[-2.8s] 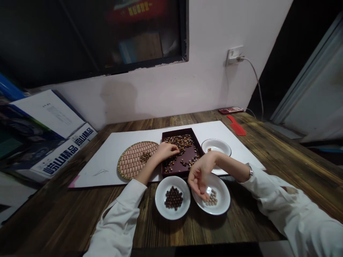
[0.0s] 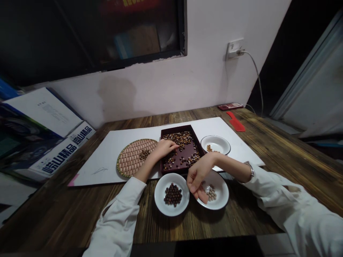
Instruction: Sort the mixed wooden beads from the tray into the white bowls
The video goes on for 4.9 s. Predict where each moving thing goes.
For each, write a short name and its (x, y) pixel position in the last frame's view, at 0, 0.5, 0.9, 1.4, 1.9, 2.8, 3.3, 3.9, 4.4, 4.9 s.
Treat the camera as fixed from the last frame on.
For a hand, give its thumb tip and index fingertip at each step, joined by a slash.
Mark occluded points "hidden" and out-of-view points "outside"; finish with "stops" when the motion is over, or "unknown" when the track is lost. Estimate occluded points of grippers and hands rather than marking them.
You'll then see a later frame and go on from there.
left hand: (179, 145)/(176, 150) (178, 147)/(176, 150) (179, 147)/(176, 150) (178, 149)/(177, 148) (177, 150)/(178, 148) (175, 151)/(177, 145) (175, 151)/(177, 147) (177, 149)/(180, 148) (179, 148)/(178, 147) (179, 147)/(180, 144)
right hand: (194, 193)/(199, 200) (195, 194)/(194, 200) (192, 182)/(187, 194) (188, 167)/(182, 181) (187, 165)/(181, 181) stops

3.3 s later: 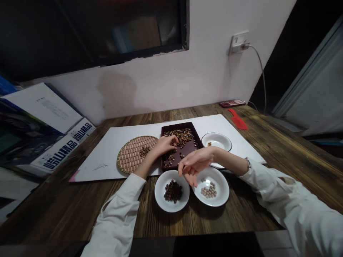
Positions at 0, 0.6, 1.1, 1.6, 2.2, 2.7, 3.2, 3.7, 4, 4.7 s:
left hand: (176, 148)/(177, 144) (178, 146)/(180, 145) (180, 145)/(178, 144) (179, 144)/(181, 141) (176, 142)/(179, 141) (173, 139)/(176, 141) (173, 138)/(175, 139) (174, 137)/(175, 140) (172, 136)/(175, 135) (167, 136)/(173, 137)

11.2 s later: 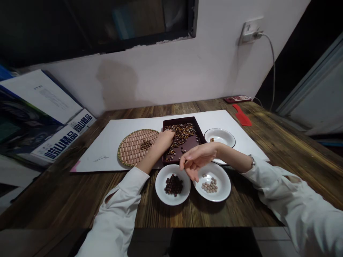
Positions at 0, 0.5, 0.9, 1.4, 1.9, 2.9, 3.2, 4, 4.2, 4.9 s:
left hand: (171, 137)/(174, 138) (171, 136)/(173, 138) (172, 136)/(173, 138) (173, 136)/(174, 136) (176, 135)/(176, 135) (181, 133)/(181, 134) (182, 134)/(182, 134) (184, 135)/(184, 136) (184, 134)/(184, 135) (182, 133)/(183, 132)
right hand: (188, 157)/(182, 171) (186, 159)/(182, 171) (188, 157)/(182, 171) (187, 156)/(181, 169) (181, 151)/(176, 158) (180, 141)/(177, 143) (181, 141)/(178, 142) (185, 138)/(182, 137) stops

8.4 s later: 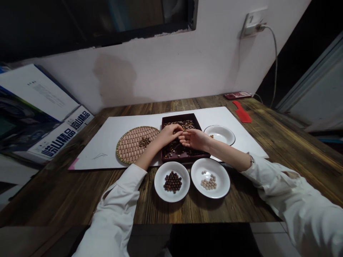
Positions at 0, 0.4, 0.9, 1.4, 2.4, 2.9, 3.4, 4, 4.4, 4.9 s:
left hand: (182, 132)/(183, 132) (182, 132)/(183, 132) (183, 132)/(183, 132) (183, 132)/(182, 133) (184, 133)/(183, 133) (181, 134)/(183, 135) (181, 135)/(181, 137) (178, 138)/(180, 138) stops
right hand: (185, 132)/(180, 133) (185, 132)/(181, 133) (185, 132)/(183, 133) (185, 132)/(186, 133) (183, 133)/(187, 134) (183, 133)/(187, 132) (183, 134)/(184, 134) (187, 144)/(177, 135) (182, 139)/(176, 135) (184, 140)/(177, 135)

